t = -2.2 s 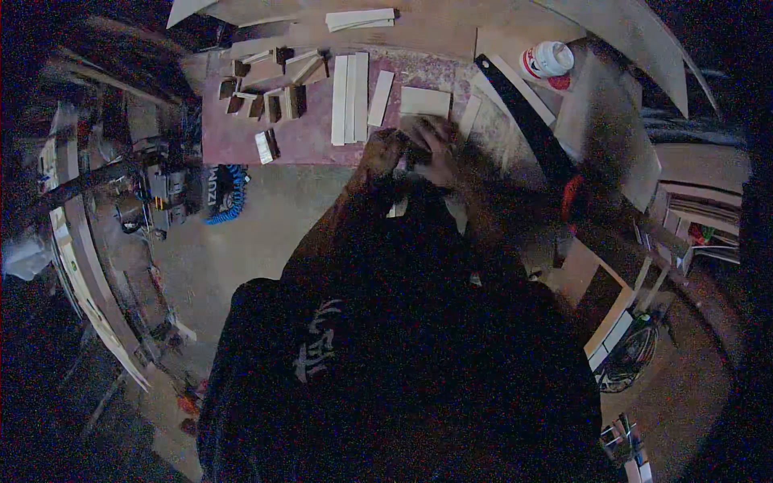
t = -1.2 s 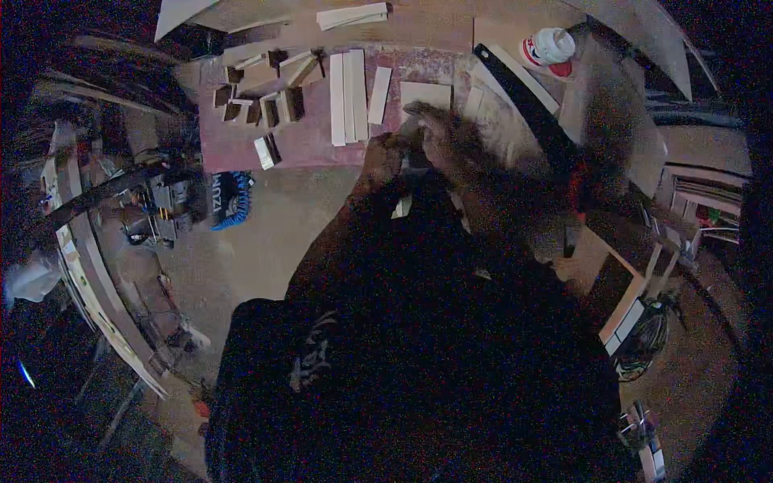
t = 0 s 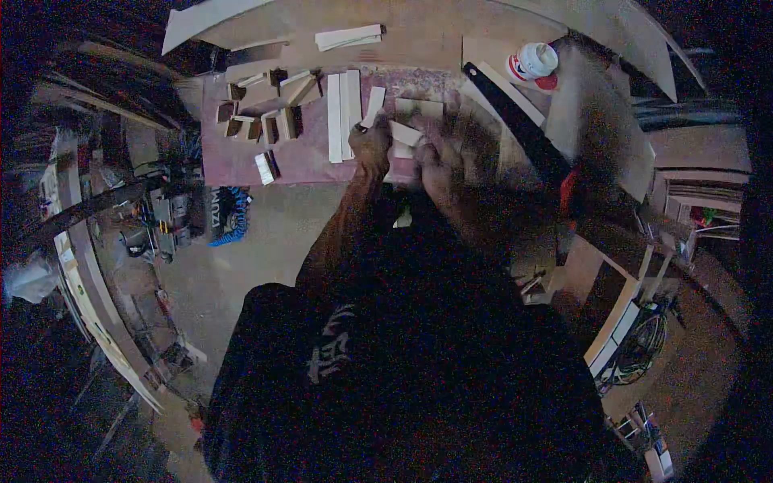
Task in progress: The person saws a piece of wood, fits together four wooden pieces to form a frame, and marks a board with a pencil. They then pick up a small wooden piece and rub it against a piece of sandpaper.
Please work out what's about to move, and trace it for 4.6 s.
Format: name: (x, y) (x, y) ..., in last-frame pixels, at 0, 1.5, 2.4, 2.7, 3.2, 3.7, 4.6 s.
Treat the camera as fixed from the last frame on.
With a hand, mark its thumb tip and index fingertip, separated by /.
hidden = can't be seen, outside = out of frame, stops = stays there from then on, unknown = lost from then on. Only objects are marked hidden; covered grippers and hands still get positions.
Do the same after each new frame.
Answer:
short pale wooden strip: (400, 133) (398, 137) (424, 119) (420, 161) (391, 112) (409, 107) (414, 124)
reddish-brown sandpaper piece: hidden hidden (453, 121) (432, 104) (443, 97) (456, 95) (439, 115)
left hand: (387, 120)/(380, 114) (398, 120)/(411, 124) (406, 102)/(409, 108) (417, 149)/(426, 146) (395, 119)/(398, 110) (407, 121)/(407, 114) (418, 134)/(411, 130)
right hand: (422, 143)/(424, 128) (447, 111)/(449, 88) (449, 129)/(447, 114) (455, 115)/(453, 101) (445, 118)/(445, 108) (456, 105)/(457, 100) (448, 110)/(448, 113)

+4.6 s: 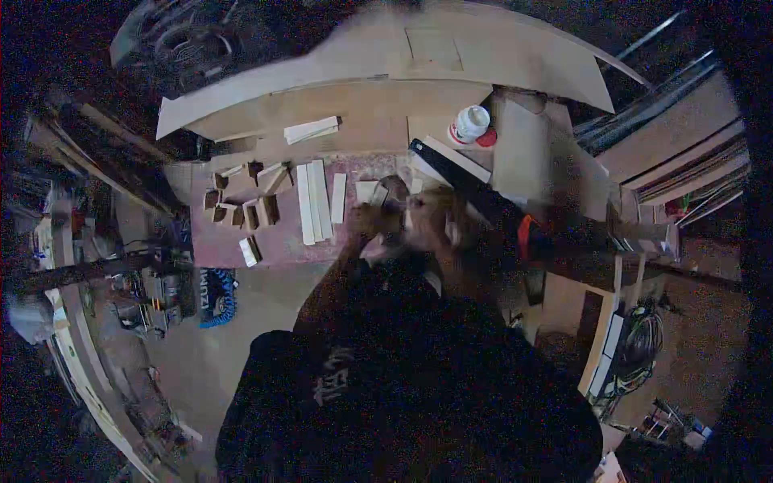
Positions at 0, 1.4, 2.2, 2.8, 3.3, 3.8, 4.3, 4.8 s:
square wooden frame: (432, 50) (428, 39) (422, 40) (421, 41) (422, 47) (406, 81) (369, 121) (271, 175)
left hand: (378, 211)/(373, 208) (407, 56)/(394, 50) (403, 53)/(385, 44) (400, 52)/(380, 43) (400, 65)/(393, 51) (380, 107)/(371, 80) (348, 165)/(325, 120) (289, 156)/(312, 139)
right hand: (397, 186)/(398, 188) (454, 47)/(468, 48) (446, 45)/(457, 48) (459, 44)/(460, 38) (459, 62)/(462, 50) (439, 119)/(447, 82) (405, 158)/(412, 129) (289, 239)/(283, 198)

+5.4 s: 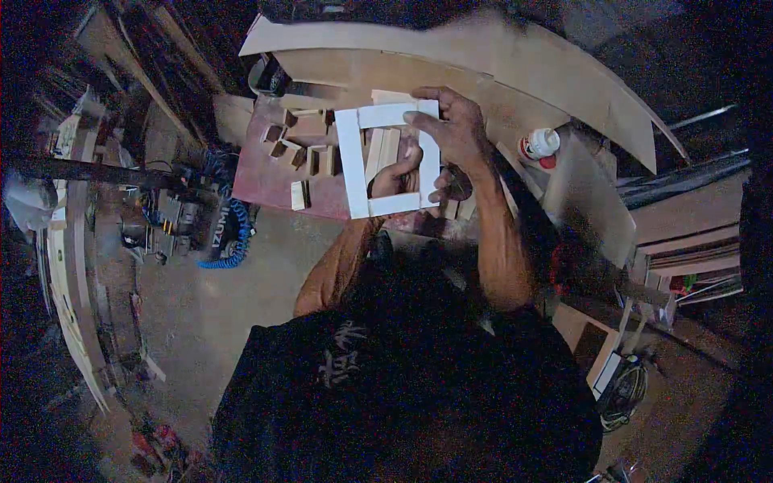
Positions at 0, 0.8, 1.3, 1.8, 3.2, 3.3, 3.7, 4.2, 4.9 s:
square wooden frame: (390, 158) (400, 159) (386, 142) (412, 130) (503, 105) (518, 95) (528, 70) (532, 64) (533, 64)
left hand: (410, 146)/(442, 157) (406, 147)/(430, 155) (400, 146)/(401, 141) (388, 147)/(393, 146) (476, 119)/(470, 111) (501, 105)/(494, 100) (512, 67)/(504, 72) (510, 73)/(491, 58) (509, 75)/(502, 68)
right hand: (414, 111)/(416, 92) (448, 101)/(439, 93) (403, 189)/(410, 171) (431, 170)/(437, 168) (522, 136)/(522, 138) (542, 120)/(542, 124) (541, 90)/(539, 96) (552, 87)/(557, 90) (560, 89)/(562, 90)

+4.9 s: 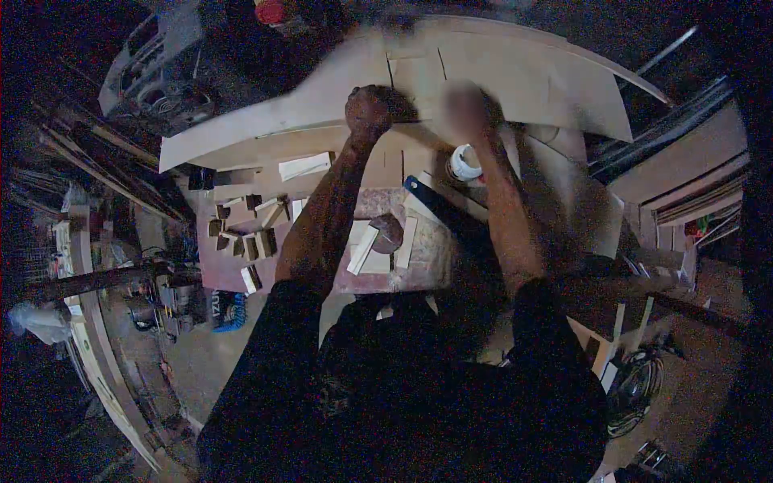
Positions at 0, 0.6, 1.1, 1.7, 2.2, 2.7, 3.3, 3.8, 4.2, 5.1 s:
left hand: (394, 104)/(385, 97) (396, 112)/(398, 107) (400, 112)/(403, 106) (388, 99)/(384, 81) (396, 92)/(386, 81) (422, 108)/(415, 93) (435, 111)/(426, 93) (434, 113)/(426, 90) (425, 115)/(423, 89) (390, 107)/(380, 99)
right hand: (450, 102)/(458, 99) (447, 110)/(454, 96) (444, 112)/(440, 95) (448, 84)/(458, 71) (433, 82)/(446, 81) (438, 87)/(447, 70) (443, 95)/(445, 75) (435, 97)/(441, 73) (441, 100)/(447, 76) (433, 98)/(443, 83)

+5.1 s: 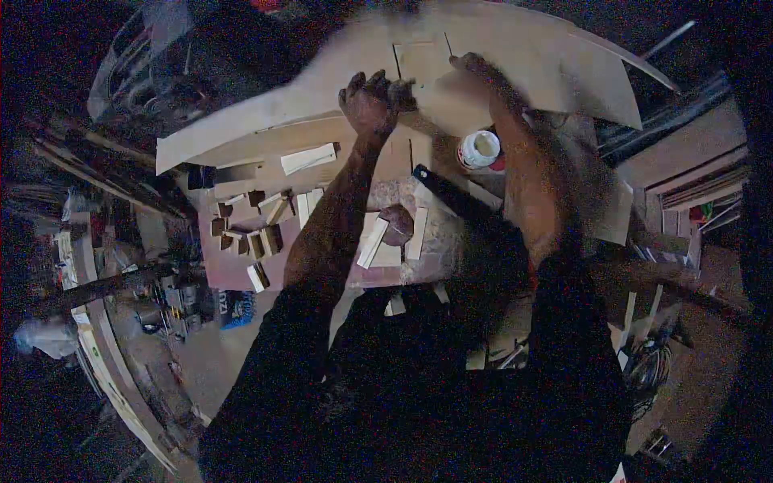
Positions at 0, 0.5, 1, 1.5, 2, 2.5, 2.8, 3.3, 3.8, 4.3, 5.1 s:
square wooden frame: (420, 68) (421, 64) (418, 61) (418, 63) (417, 55) (417, 63) (410, 72) (403, 81) (404, 85) (406, 81) (410, 81)
left hand: (398, 94)/(387, 86) (393, 88)/(384, 75) (406, 74)/(397, 57) (369, 75)/(354, 67) (392, 91)/(384, 91) (391, 81)/(376, 82) (380, 93)/(371, 90) (373, 110)/(369, 104) (379, 116)/(373, 104) (382, 105)/(385, 110) (388, 106)/(387, 108)
right hand: (443, 84)/(452, 69) (453, 67)/(466, 61) (444, 64)/(457, 60) (461, 60)/(462, 50) (450, 62)/(453, 55) (443, 60)/(453, 53) (437, 66)/(450, 58) (421, 123)/(420, 124) (431, 114)/(427, 116) (449, 125)/(438, 123) (472, 110)/(472, 102)

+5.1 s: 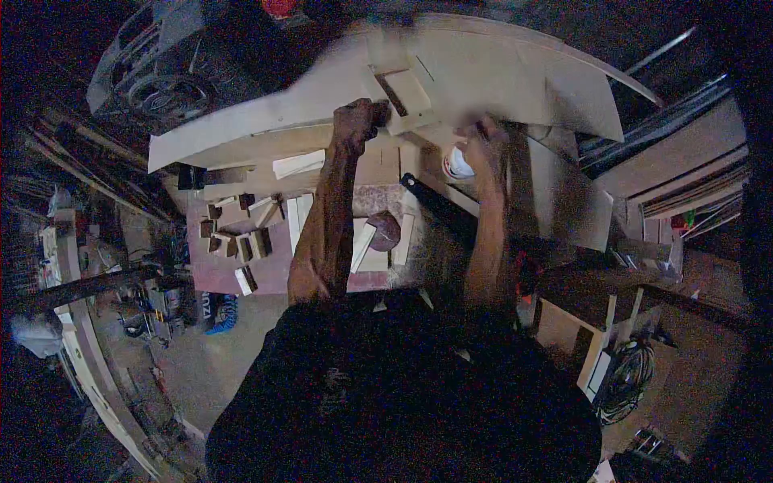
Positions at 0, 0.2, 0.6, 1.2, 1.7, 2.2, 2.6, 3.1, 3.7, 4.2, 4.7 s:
left hand: (382, 116)/(381, 118) (374, 107)/(381, 114) (375, 116)/(378, 118) (393, 112)/(372, 109) (392, 92)/(377, 91) (396, 90)/(383, 89) (386, 65)/(379, 57) (398, 61)/(389, 51) (380, 68)/(374, 60) (390, 77)/(382, 63) (391, 76)/(382, 59)
right hand: (461, 123)/(462, 115) (456, 100)/(455, 95) (432, 98)/(441, 93) (431, 91)/(436, 88) (440, 81)/(443, 80) (434, 81)/(447, 75) (431, 77)/(446, 72) (434, 78)/(444, 70) (430, 68)/(438, 51) (408, 61)/(402, 51) (406, 63)/(399, 53)

